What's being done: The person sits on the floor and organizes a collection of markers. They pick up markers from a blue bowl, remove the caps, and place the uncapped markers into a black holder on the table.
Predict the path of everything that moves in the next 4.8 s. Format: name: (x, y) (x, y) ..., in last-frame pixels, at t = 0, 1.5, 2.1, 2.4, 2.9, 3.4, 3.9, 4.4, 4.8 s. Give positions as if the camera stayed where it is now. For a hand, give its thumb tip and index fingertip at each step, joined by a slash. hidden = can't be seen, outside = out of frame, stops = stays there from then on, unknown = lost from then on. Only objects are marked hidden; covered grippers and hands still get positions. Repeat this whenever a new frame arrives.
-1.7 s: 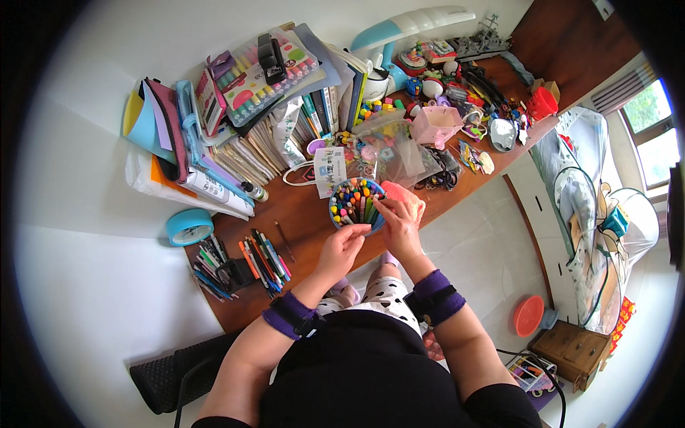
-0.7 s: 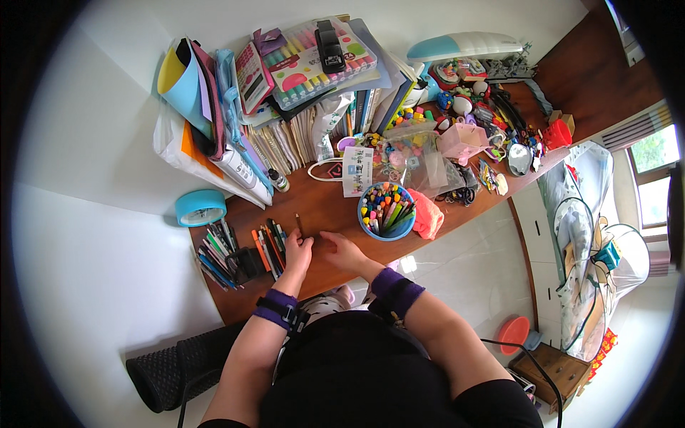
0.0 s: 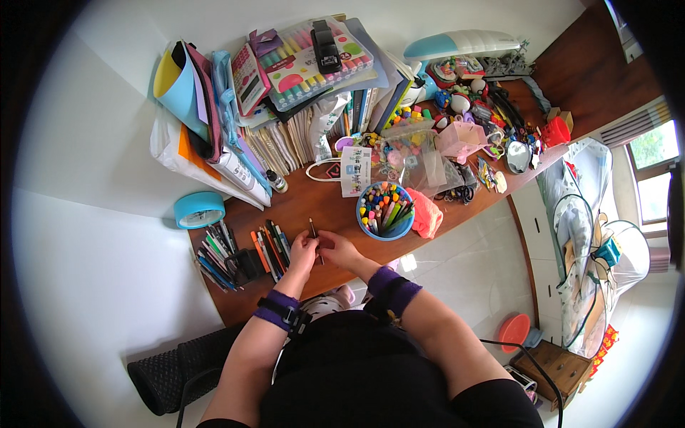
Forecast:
brown pencil: (316, 241) (411, 222) hidden hidden hidden hidden hidden hidden hidden
pink pen: (301, 260) (301, 260) (301, 260) (300, 259) (299, 258) (298, 257) (309, 251) (318, 246) (356, 235)
left hand: (315, 238)/(309, 231) (395, 238)/(400, 219) (370, 245)/(375, 230) (327, 249)/(326, 232) (315, 264)/(301, 253) (318, 261)/(304, 251) (317, 254)/(311, 246) (320, 250)/(315, 237) (349, 247)/(349, 226)
right hand: (318, 252)/(316, 233) (409, 226)/(412, 214) (408, 221)/(407, 207) (362, 240)/(356, 227) (325, 271)/(315, 259) (330, 269)/(321, 256) (317, 262)/(308, 250) (322, 254)/(319, 239) (356, 243)/(357, 224)

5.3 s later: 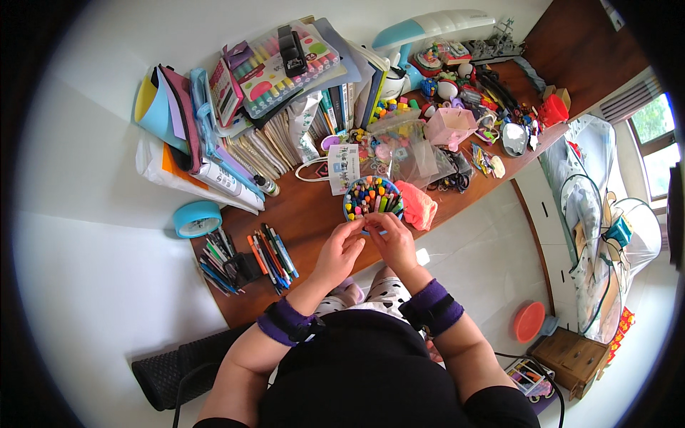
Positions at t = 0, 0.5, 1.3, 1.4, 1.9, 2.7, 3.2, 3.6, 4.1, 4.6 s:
blue pen: hidden hidden hidden hidden (285, 245) (303, 248) (310, 253) (325, 237) (377, 216) (371, 224)
left hand: (362, 241)/(363, 221) (351, 243)/(352, 223) (309, 257)/(293, 246) (310, 257)/(293, 246) (307, 256)/(289, 244) (307, 249)/(297, 244) (310, 247)/(304, 242) (321, 241)/(321, 228) (366, 238)/(369, 219) (365, 241)/(366, 222)
right hand: (371, 229)/(370, 217) (373, 227)/(370, 218) (320, 258)/(309, 249) (320, 260)/(309, 251) (319, 259)/(308, 248) (313, 259)/(311, 246) (310, 258)/(308, 245) (329, 240)/(331, 229) (378, 225)/(382, 212) (376, 229)/(375, 217)

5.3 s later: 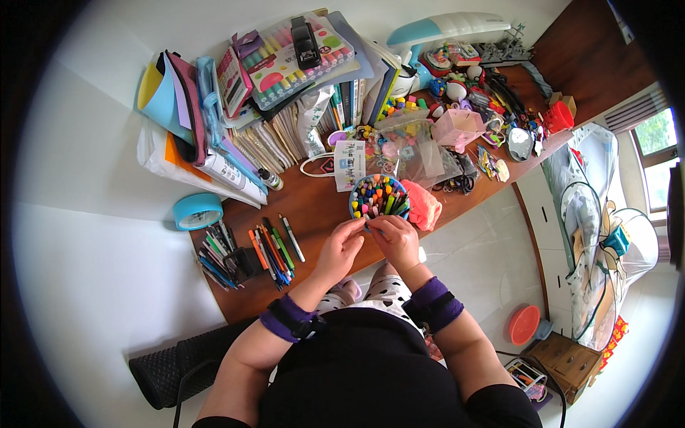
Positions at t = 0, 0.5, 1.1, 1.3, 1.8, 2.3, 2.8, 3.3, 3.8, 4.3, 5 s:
white and grey pen: (294, 240) (294, 240) (296, 237) (297, 238) (307, 238) (314, 233) (358, 228) (378, 224) (375, 224) hidden hidden
left hand: (361, 238)/(364, 220) (310, 245)/(309, 233) (305, 243)/(295, 231) (304, 243)/(298, 233) (310, 243)/(304, 234) (311, 240)/(310, 230) (350, 242)/(354, 228) (371, 241)/(375, 220) (369, 242)/(372, 225) (333, 245)/(337, 231) (302, 240)/(287, 227)
right hand: (376, 230)/(374, 222) (370, 231)/(364, 222) (316, 255)/(310, 237) (314, 254)/(310, 235) (309, 253)/(304, 241) (317, 241)/(317, 233) (364, 236)/(365, 226) (382, 231)/(382, 220) (379, 225)/(380, 220) (383, 226)/(383, 219) (318, 255)/(310, 237)

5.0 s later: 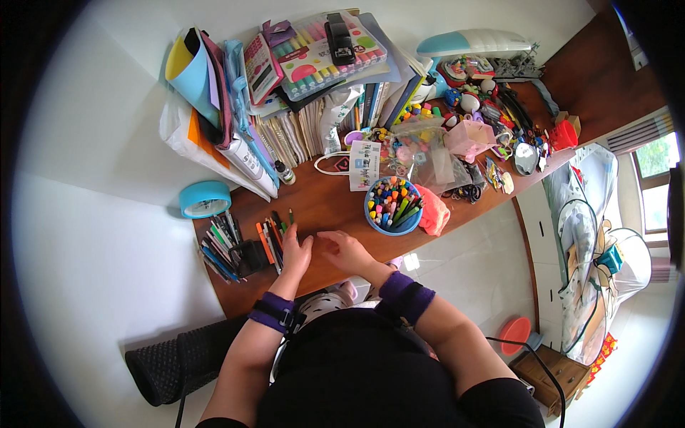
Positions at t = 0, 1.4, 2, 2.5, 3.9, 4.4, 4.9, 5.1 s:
dark green pencil: (293, 225) (333, 239) (391, 220) (387, 223) hidden hidden hidden hidden
green marker with black cap: (285, 229) (285, 229) (285, 229) (285, 229) (285, 229) (285, 229) (295, 236) (297, 235)
left hand: (309, 237)/(294, 223) (326, 239)/(327, 229) (379, 237)/(384, 220) (374, 241)/(378, 222) (298, 253)/(282, 236) (304, 258)/(285, 242) (310, 257)/(300, 243) (311, 257)/(302, 245)
right hand: (327, 253)/(320, 234) (335, 242)/(336, 231) (390, 229)/(394, 220) (387, 228)/(390, 218) (331, 249)/(325, 237) (312, 256)/(306, 240) (314, 249)/(309, 235) (314, 248)/(308, 237)

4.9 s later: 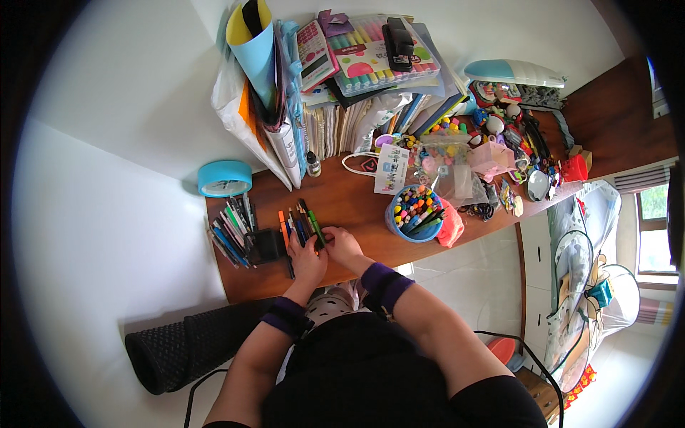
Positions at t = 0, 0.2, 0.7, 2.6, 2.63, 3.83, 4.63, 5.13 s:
green marker with black cap: (317, 229) (318, 228) (321, 228) (437, 235) (437, 235) hidden hidden hidden
black and olive marker: (304, 210) (304, 210) (304, 210) (304, 210) (304, 210) (309, 220) (323, 221) (337, 223)
left hand: (323, 251)/(314, 236) (324, 251)/(315, 238) (324, 250)/(316, 243) (403, 242)/(406, 228) (403, 242)/(406, 227) (323, 241)/(312, 227) (328, 231)/(318, 222) (339, 240)/(329, 221)
right hand: (327, 244)/(324, 229) (327, 243)/(322, 231) (324, 243)/(323, 235) (408, 231)/(408, 225) (408, 230)/(408, 225) (326, 242)/(318, 231) (327, 237)/(321, 226) (342, 237)/(342, 219)

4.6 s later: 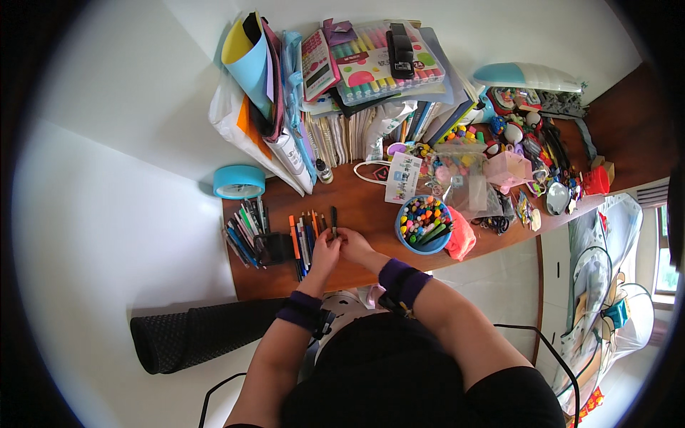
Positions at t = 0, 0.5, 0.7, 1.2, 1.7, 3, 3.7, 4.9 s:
black and olive marker: (334, 228) (345, 231) (366, 232) (435, 226) (442, 233) hidden hidden hidden
black pencil: (324, 223) (324, 223) (324, 223) (324, 223) (324, 223) (324, 223) (335, 230) (400, 239)
left hand: (338, 237)/(330, 228) (345, 247)/(337, 228) (360, 251)/(354, 228) (425, 250)/(426, 222) (429, 255)/(432, 231) (337, 241)/(333, 227) (334, 229)/(333, 226) (392, 248)/(398, 229)
right hand: (337, 243)/(333, 232) (348, 244)/(349, 227) (367, 245)/(370, 229) (426, 234)/(434, 225) (436, 239)/(443, 223) (366, 254)/(357, 238) (333, 239)/(334, 227) (404, 238)/(407, 226)

